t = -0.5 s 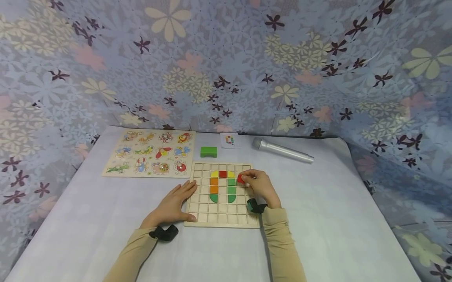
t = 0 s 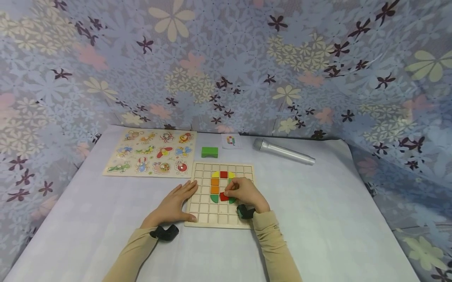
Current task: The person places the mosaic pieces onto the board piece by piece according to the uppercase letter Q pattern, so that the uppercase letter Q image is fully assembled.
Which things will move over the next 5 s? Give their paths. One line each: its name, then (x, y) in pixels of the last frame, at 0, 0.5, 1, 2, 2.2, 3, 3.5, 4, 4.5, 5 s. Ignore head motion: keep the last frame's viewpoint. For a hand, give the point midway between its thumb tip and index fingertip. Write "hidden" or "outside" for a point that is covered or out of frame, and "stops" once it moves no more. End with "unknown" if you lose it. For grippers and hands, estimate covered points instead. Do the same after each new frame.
small blue mosaic piece: hidden hidden (262, 210) (262, 210) (263, 209) (269, 154) (269, 154) (264, 167) hidden hidden
right hand: (231, 192) (227, 193) (261, 188) (267, 205) (267, 207) (275, 184) (272, 160) (271, 164) (267, 169) (272, 184)

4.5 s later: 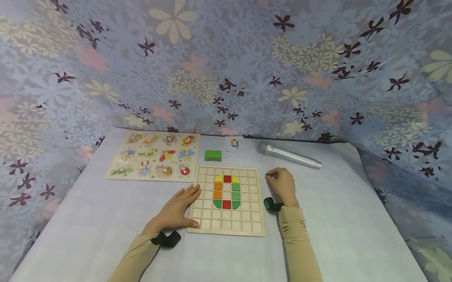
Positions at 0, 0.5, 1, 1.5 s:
left hand: (205, 205) (208, 204) (210, 201) (211, 198)
right hand: (272, 173) (277, 188) (255, 199) (245, 204)

